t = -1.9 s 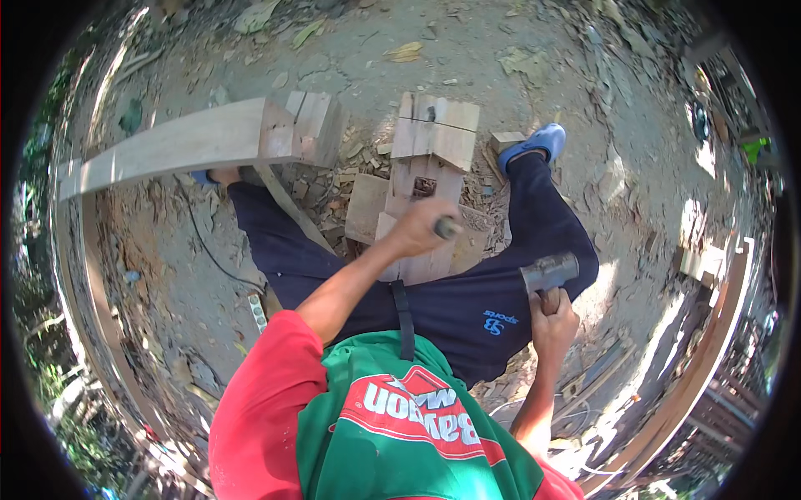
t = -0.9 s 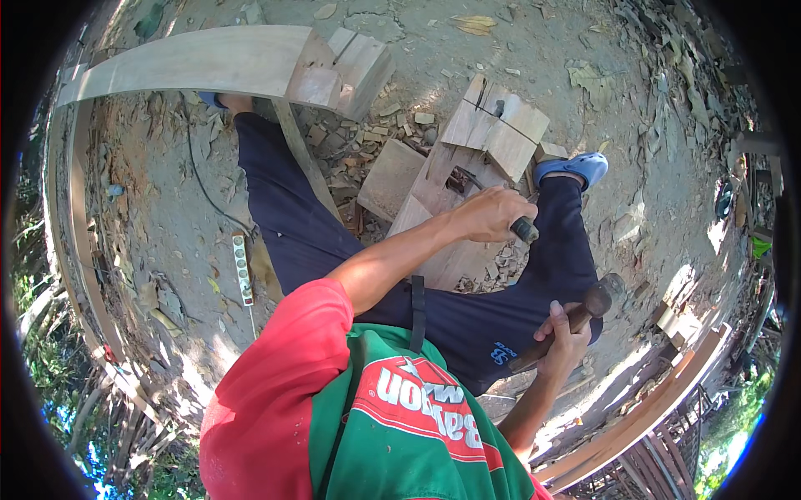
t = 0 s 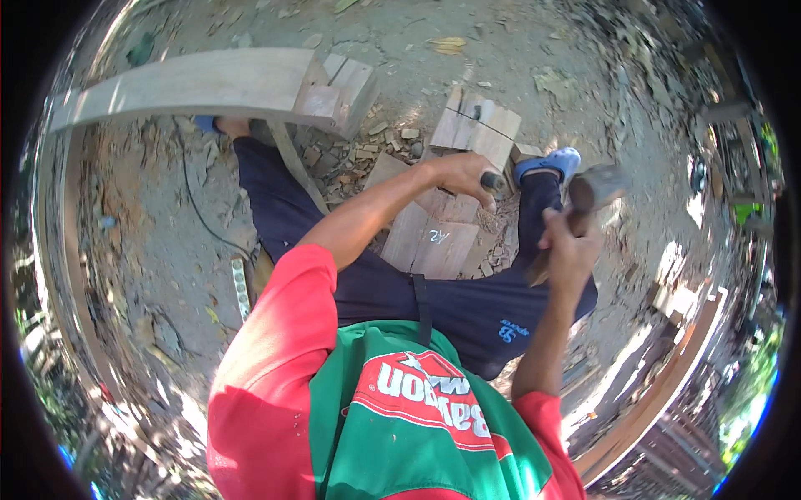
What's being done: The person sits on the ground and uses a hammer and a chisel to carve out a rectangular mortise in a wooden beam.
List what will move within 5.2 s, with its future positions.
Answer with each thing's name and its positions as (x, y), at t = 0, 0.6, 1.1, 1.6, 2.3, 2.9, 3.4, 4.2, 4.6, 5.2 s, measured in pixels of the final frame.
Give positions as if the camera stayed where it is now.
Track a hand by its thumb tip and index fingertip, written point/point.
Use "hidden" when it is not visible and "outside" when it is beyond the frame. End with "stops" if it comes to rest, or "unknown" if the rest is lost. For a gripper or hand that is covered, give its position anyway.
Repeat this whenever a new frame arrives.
short sledge hammer with wooden handle: (586, 200) (542, 168) (493, 163) (463, 178) (528, 268) (402, 266) (432, 197) (417, 206) (374, 253) (404, 234)
wood chisel with olive-green handle: (487, 180) (475, 168) hidden hidden (444, 137) (428, 170) (448, 180) (431, 172) (422, 159) (425, 166)
left hand: (490, 209)/(489, 194) (483, 190)/(474, 179) (489, 183)/(490, 171) (456, 201)/(460, 192) (469, 158)/(457, 150) (444, 186)/(437, 175) (437, 193)/(439, 184) (447, 181)/(444, 174) (444, 166)/(437, 161) (445, 178)/(440, 170)
right hand: (550, 209)/(557, 218) (517, 195)/(522, 196) (495, 187)/(508, 184) (468, 215)/(479, 209) (489, 281)/(501, 277) (421, 294)/(427, 268) (446, 235)/(454, 223) (431, 241)/(441, 226) (400, 286)/(407, 257) (420, 269)/(431, 247)

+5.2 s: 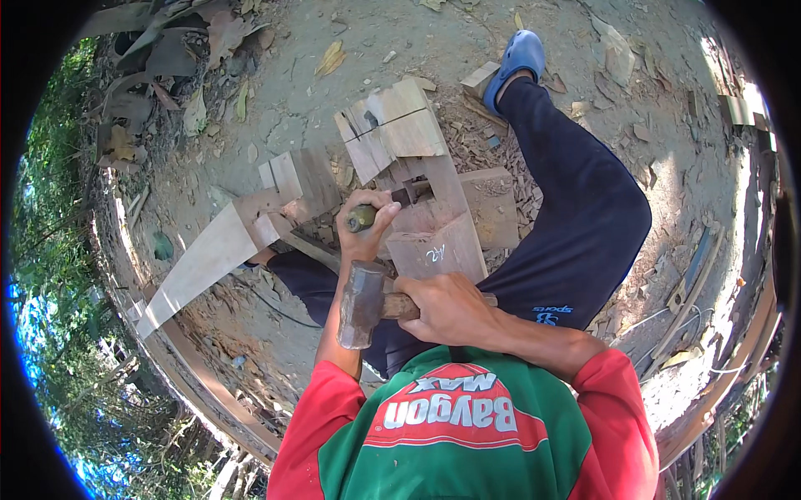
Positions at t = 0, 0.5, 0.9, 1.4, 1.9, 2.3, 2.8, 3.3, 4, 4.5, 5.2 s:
short sledge hammer with wooden handle: (369, 305) (353, 305) (362, 235) (501, 281) (582, 280) (571, 266) (554, 264) (556, 262) (577, 244) (575, 254) (525, 261)
wood chisel with olive-green handle: (367, 215) (370, 217) (398, 204) (381, 224) (308, 259) (292, 257) (336, 226) (328, 240) (438, 238) (463, 212) (460, 205)
left hand: (394, 206)/(382, 205) (398, 209)/(385, 208) (396, 217)/(391, 217) (403, 211)/(393, 215) (339, 245)/(325, 240) (293, 239)/(293, 230) (352, 225)/(342, 209) (344, 237)/(330, 221) (473, 251)/(444, 228) (487, 212)/(468, 209) (481, 208)/(465, 200)
right hand: (403, 322)/(404, 296) (391, 318)/(388, 291) (392, 266)/(397, 234) (525, 307)/(533, 287) (582, 303)/(592, 287) (570, 289)/(584, 278) (561, 285)/(578, 278) (561, 285)/(579, 276) (570, 275)/(582, 279) (552, 274)/(573, 284) (506, 284)/(522, 282)

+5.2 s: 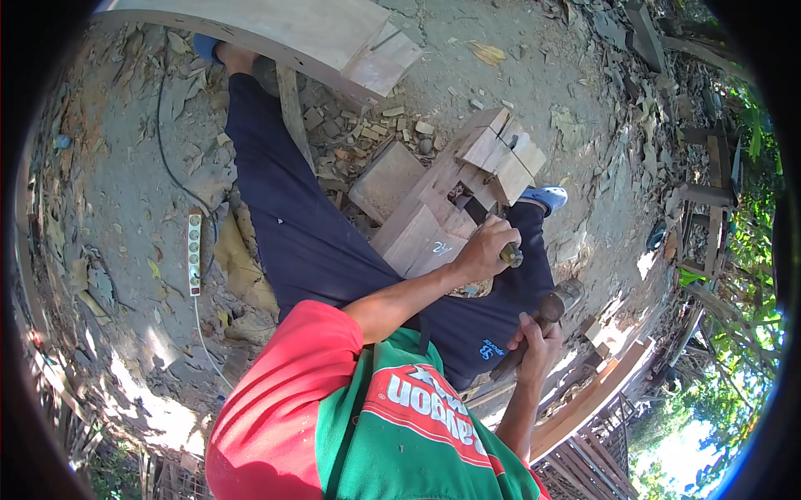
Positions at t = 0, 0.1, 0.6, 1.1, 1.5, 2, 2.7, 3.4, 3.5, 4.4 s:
short sledge hammer with wooden handle: (549, 311) (549, 311) (556, 310) (543, 283) (540, 292) (516, 297) (510, 300) (503, 294) (500, 289) (508, 357)
wood chisel with olive-green handle: (499, 241) (500, 242) (500, 237) (500, 234) (494, 237) (436, 168) (435, 178) (440, 178) (445, 185) (481, 235)
left hand: (507, 256)/(514, 245) (511, 257)/(515, 245) (513, 252)/(514, 240) (509, 246)/(508, 237) (508, 249)/(506, 236) (453, 177)/(450, 171) (455, 170)/(449, 168) (467, 175)/(459, 174) (471, 184)/(461, 179) (501, 239)/(494, 233)
right hand: (525, 315)/(528, 319) (524, 314)/(528, 319) (523, 305)/(526, 309) (513, 276)/(524, 279) (510, 292)/(517, 301) (494, 305)/(500, 305) (492, 311)/(495, 310) (484, 306)/(489, 300) (481, 304)/(487, 299) (486, 311)/(492, 306)

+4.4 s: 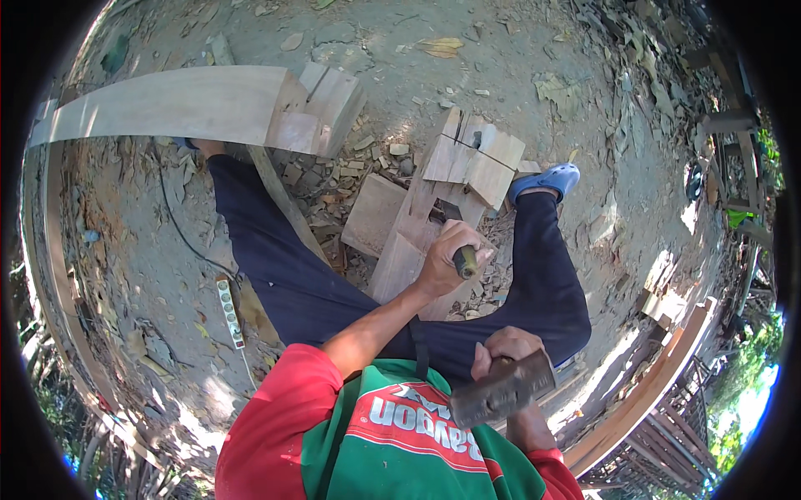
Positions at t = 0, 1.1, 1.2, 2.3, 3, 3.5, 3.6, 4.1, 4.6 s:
short sledge hammer with wooden handle: (503, 385) (684, 470) (672, 475) (679, 426) (575, 308) (551, 311) (548, 310) (535, 315) (559, 274)
wood chisel with olive-green handle: (462, 255) (488, 223) (489, 223) (483, 219) (479, 275) (466, 257) (467, 254) (464, 256) (467, 250)
left hand: (486, 253)/(475, 250) (506, 224)/(491, 220) (507, 226)/(492, 221) (501, 223)/(491, 216) (496, 287)/(486, 274) (489, 260)/(477, 250) (491, 258)/(477, 248) (489, 258)/(476, 251) (492, 256)/(478, 242)
right hand: (473, 338)/(480, 332) (645, 382)/(643, 383) (640, 392)/(638, 390) (646, 355)/(650, 351) (540, 302)/(540, 312) (517, 308)/(519, 322) (514, 307)/(517, 321) (499, 310)/(504, 323) (531, 288)/(540, 291)

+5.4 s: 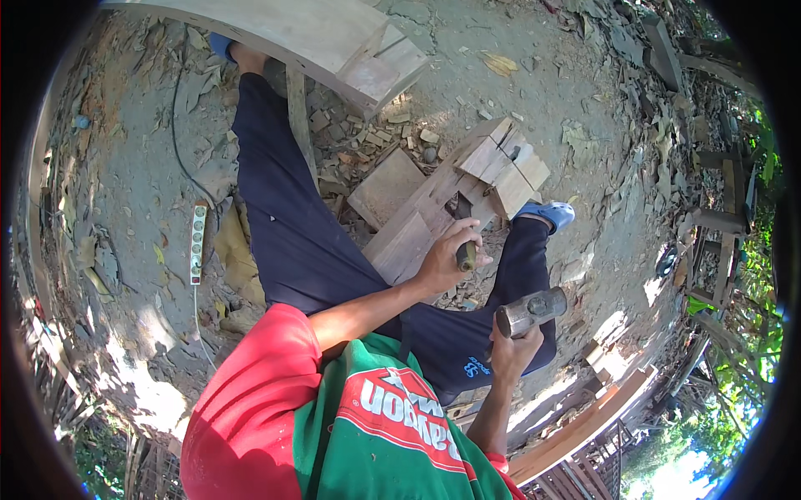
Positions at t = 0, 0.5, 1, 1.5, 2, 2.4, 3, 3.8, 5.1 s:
short sledge hammer with wooden handle: (527, 314) (499, 354) (549, 400) (600, 412) (554, 323) (528, 329) (500, 282) (499, 300) (478, 308)
wood chisel with olive-green handle: (466, 249) (461, 251) (478, 238) (488, 236) (473, 257) (473, 245) (480, 237) (451, 257) (454, 243)
left hand: (487, 262)/(474, 246) (481, 262)/(472, 247) (494, 247)/(490, 237) (503, 241)/(497, 233) (486, 266)/(485, 255) (486, 255)/(484, 242) (495, 245)/(491, 232) (465, 265)/(466, 253) (472, 252)/(470, 241)
right hand: (498, 313)/(503, 321) (477, 313)/(488, 308) (502, 313)/(508, 315) (539, 312)/(541, 315) (516, 313)/(523, 320) (491, 324)/(504, 326) (488, 280)/(495, 274) (482, 305)/(493, 299) (466, 310)/(479, 302)

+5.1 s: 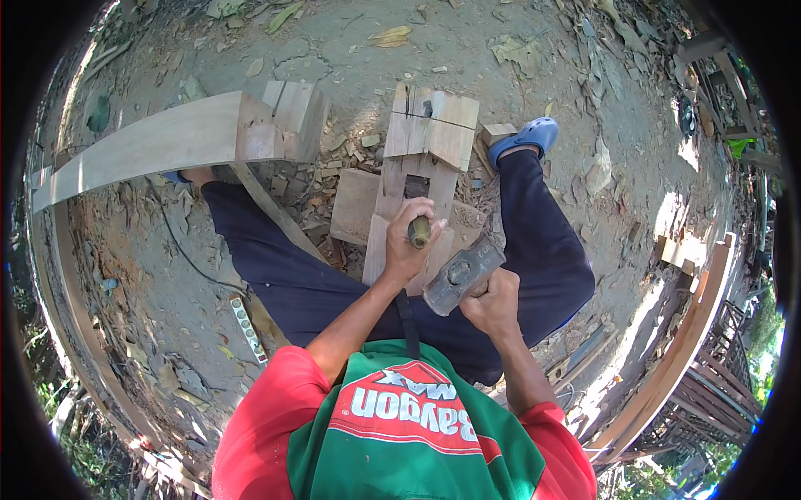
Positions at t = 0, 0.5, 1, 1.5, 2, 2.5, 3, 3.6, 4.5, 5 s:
short sledge hammer with wooden handle: (466, 278) (448, 230) (509, 244) (500, 238) (492, 280) (437, 228) (510, 226) (520, 310) (536, 309) (526, 308)
wood chisel with olive-green handle: (418, 226) (425, 206) (435, 199) (442, 224) (423, 211) (425, 204) (430, 188) (286, 191) (367, 203) (346, 199)
left hand: (442, 224)/(430, 216) (443, 206)/(436, 194) (445, 196)/(440, 185) (455, 228)/(448, 217) (442, 212)/(434, 204) (439, 210)/(435, 197) (445, 185)/(435, 178) (331, 181)/(322, 186) (396, 194)/(387, 192) (370, 188)/(362, 190)
right hand: (454, 285)/(463, 272) (450, 253)/(462, 243) (474, 245)/(482, 245) (479, 257)/(486, 247) (464, 284)/(474, 273) (445, 251)/(456, 245) (494, 252)/(504, 247) (511, 322)/(524, 313) (521, 323)/(532, 310) (513, 321)/(528, 310)

